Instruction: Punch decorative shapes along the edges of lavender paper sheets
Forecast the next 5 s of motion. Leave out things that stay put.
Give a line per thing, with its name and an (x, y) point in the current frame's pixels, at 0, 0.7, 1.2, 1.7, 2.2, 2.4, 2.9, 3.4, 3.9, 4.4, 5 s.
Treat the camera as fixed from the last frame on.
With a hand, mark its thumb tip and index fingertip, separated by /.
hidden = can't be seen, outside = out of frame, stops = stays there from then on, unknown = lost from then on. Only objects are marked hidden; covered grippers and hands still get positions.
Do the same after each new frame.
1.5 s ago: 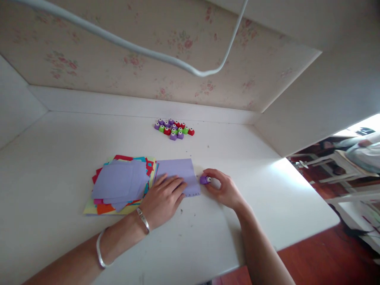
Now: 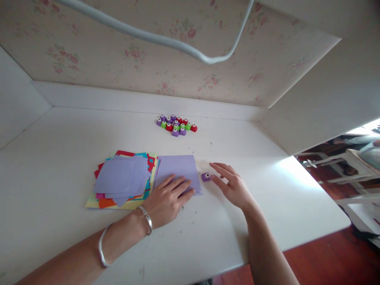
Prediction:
right hand: (212, 176)/(207, 165) (207, 181)/(204, 175) (207, 180)/(204, 174) (207, 180)/(203, 174) (206, 181)/(202, 175) (204, 183)/(199, 176) (206, 180)/(199, 178) (205, 181)/(198, 179) (201, 180)/(199, 180) stops

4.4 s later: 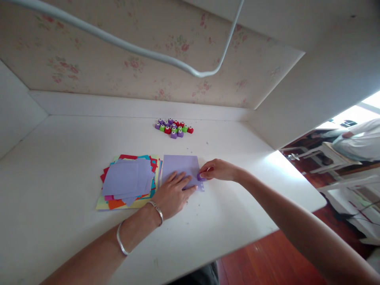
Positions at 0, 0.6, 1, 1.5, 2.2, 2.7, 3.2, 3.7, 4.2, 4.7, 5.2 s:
purple craft punch: (201, 177) (201, 176) (201, 176) (201, 176) (201, 175) (201, 175) (201, 177) (213, 177) (226, 165) (229, 162) (230, 153)
right hand: (201, 176)/(199, 176) (202, 177)/(200, 177) (201, 177)/(201, 177) (202, 177)/(201, 177) (201, 177)/(203, 178) (201, 177)/(204, 178) (202, 178)/(204, 178) (216, 176)/(213, 176) (227, 166)/(226, 166) (232, 164)/(227, 158) (229, 154)/(228, 153)

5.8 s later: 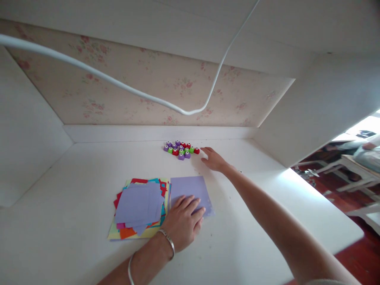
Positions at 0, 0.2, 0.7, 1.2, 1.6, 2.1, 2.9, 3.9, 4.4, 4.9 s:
red craft punch: (197, 150) (197, 150) (206, 167) (216, 197) (214, 198) (213, 197) (213, 196) (215, 196) (213, 197) (211, 196)
left hand: (202, 219)/(206, 210) (203, 220)/(206, 210) (202, 222)/(207, 212) (201, 220)/(206, 213) (200, 221)/(206, 211) (200, 220)/(205, 214) (199, 219)/(205, 217) (201, 223)/(208, 214) (201, 222)/(208, 214) (205, 226)/(213, 216)
right hand: (204, 158)/(201, 148) (197, 154)/(195, 146) (207, 167)/(206, 162) (218, 199)/(215, 194) (216, 200)/(213, 195) (215, 200)/(212, 194) (216, 197)/(214, 192) (217, 196)/(214, 192) (216, 199)/(212, 193) (214, 199)/(210, 193)

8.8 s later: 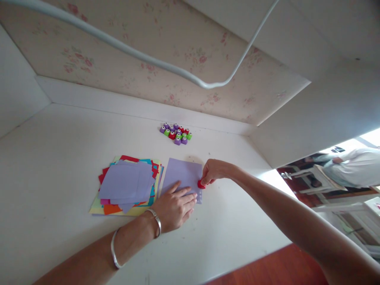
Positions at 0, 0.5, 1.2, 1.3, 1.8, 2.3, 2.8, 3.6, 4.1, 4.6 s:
red craft punch: (201, 184) (202, 185) (214, 189) (216, 189) (220, 179) (224, 167) (227, 166) stops
purple craft punch: (184, 140) (184, 140) (184, 140) (184, 140) (184, 140) (184, 140) (184, 140) (185, 141) (193, 147) (207, 179)
right hand: (203, 186)/(203, 184) (204, 186)/(204, 184) (215, 192)/(211, 189) (217, 192)/(213, 188) (221, 181)/(218, 174) (225, 170)/(223, 168) (226, 169)/(225, 161) (183, 143)/(183, 136) (193, 148)/(192, 145) (207, 181)/(208, 175)

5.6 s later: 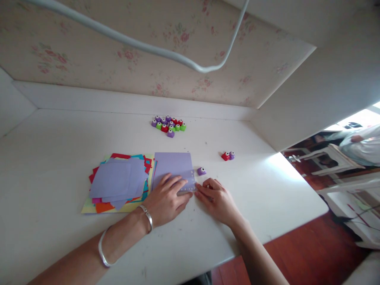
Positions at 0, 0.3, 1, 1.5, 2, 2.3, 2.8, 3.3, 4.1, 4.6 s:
right hand: (199, 192)/(194, 189) (198, 192)/(192, 187) (196, 193)/(189, 184) (199, 193)/(193, 188) (197, 195)/(191, 187) (208, 181)/(202, 171) (201, 176)/(198, 170) (200, 177)/(198, 170) stops

